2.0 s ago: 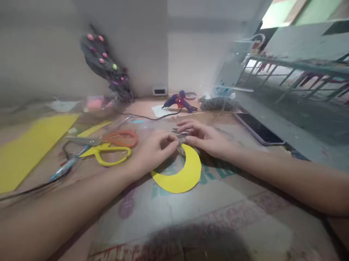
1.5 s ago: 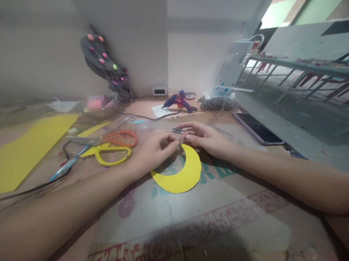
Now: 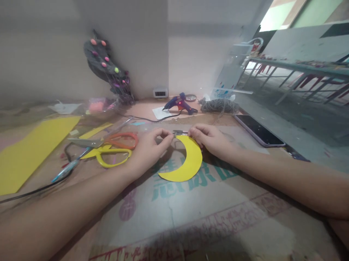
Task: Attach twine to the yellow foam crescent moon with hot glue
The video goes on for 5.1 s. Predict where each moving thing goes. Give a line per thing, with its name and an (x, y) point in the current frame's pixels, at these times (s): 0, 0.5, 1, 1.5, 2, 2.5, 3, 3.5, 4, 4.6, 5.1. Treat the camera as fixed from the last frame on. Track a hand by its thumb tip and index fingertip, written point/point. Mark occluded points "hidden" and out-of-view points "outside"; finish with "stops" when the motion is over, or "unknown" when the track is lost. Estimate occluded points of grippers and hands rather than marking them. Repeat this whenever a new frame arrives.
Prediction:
yellow foam crescent moon: (190, 165) (190, 163) (190, 165) (189, 161) (186, 163) (182, 169) (179, 167) (178, 164) (174, 162) (175, 157) (176, 159)
left hand: (174, 135)/(173, 140) (175, 135)/(176, 134) (174, 134)/(176, 136) (164, 126)/(169, 133) (175, 137)/(175, 135) (178, 140)/(176, 142) (180, 142)/(177, 147) (183, 146)/(178, 151) (182, 144)/(177, 149) (182, 144)/(173, 145) (181, 140)/(171, 143)
right hand: (187, 130)/(190, 139) (184, 139)/(190, 147) (183, 139)/(189, 147) (184, 135)/(189, 145) (183, 138)/(188, 148) (182, 143)/(189, 153) (182, 146)/(191, 157) (182, 144)/(191, 158) (187, 133)/(187, 138) (184, 139)/(188, 145) (184, 140)/(187, 146)

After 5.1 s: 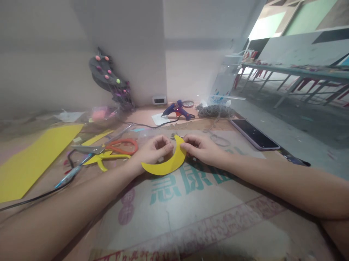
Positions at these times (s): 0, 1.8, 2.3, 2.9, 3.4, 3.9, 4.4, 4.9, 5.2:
yellow foam crescent moon: (173, 164) (171, 166) (168, 165) (171, 164) (156, 195) (152, 198) (175, 159) (176, 168) (176, 167)
piece of thin twine: hidden hidden hidden hidden (163, 201) (159, 201) (181, 128) (176, 132) (173, 134)
left hand: (177, 145)/(168, 149) (176, 148)/(170, 152) (175, 146)/(169, 150) (176, 146)/(169, 150) (189, 165)/(199, 161) (189, 162)/(198, 160) (165, 133)/(162, 146) (171, 140)/(168, 138) (168, 139)/(167, 140)

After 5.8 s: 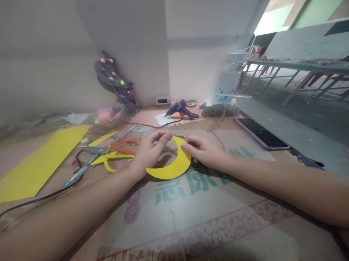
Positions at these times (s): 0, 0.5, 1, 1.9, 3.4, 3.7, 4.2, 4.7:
yellow foam crescent moon: (179, 166) (181, 166) (182, 162) (189, 140) (185, 167) (184, 167) stops
piece of thin twine: (171, 138) (174, 135) (171, 130) hidden (172, 136) stops
left hand: (170, 134)/(172, 137) (181, 147)/(177, 156) (159, 129)/(161, 128) (181, 152)/(182, 151) (167, 134)/(170, 142) (172, 138)/(172, 139) (171, 136)/(172, 139) (173, 139)/(172, 137)
right hand: (181, 145)/(188, 152) (183, 143)/(189, 150) (185, 139)/(192, 147) (196, 122)/(197, 130) (182, 141)/(188, 148) stops

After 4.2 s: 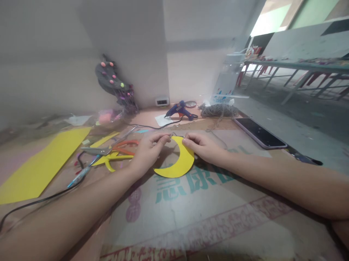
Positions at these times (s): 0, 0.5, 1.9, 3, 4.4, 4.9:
yellow foam crescent moon: (183, 164) (182, 164) (181, 164) (182, 165) (180, 128) (180, 130)
left hand: (170, 136)/(172, 139) (172, 140)/(171, 138) (171, 138)/(171, 140) (170, 138)/(170, 140) (181, 150)/(183, 132) (169, 134)/(169, 133)
right hand: (182, 141)/(187, 148) (182, 141)/(187, 148) (181, 142)/(187, 149) (181, 143)/(186, 149) (180, 154)/(176, 148) (193, 123)/(196, 126)

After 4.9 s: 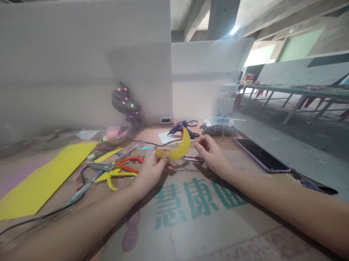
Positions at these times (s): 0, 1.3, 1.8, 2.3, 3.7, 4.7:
yellow foam crescent moon: (182, 149) (183, 151) (185, 152) (185, 152) (189, 156) (190, 158)
left hand: (172, 153)/(171, 152) (168, 152)/(169, 161) (169, 153)/(170, 161) (169, 153)/(169, 161) (173, 155)/(170, 165) (171, 156)/(171, 165)
right hand: (194, 143)/(197, 146) (200, 138)/(202, 146) unknown

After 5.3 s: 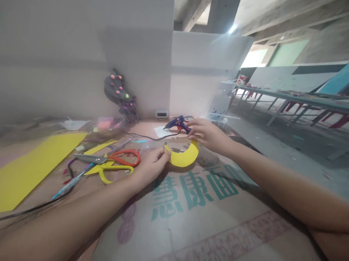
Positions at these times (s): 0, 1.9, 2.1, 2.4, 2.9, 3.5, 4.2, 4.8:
yellow foam crescent moon: (188, 157) (190, 152) (191, 152) (186, 147) (182, 151) (183, 158) (184, 161) (184, 161)
blue hot glue gun: (179, 123) hidden (184, 117) (200, 111) (203, 146) (200, 152) (198, 154) (198, 154)
piece of thin twine: (170, 153) (168, 148) (168, 148) (165, 145) (167, 146) (170, 152) stops

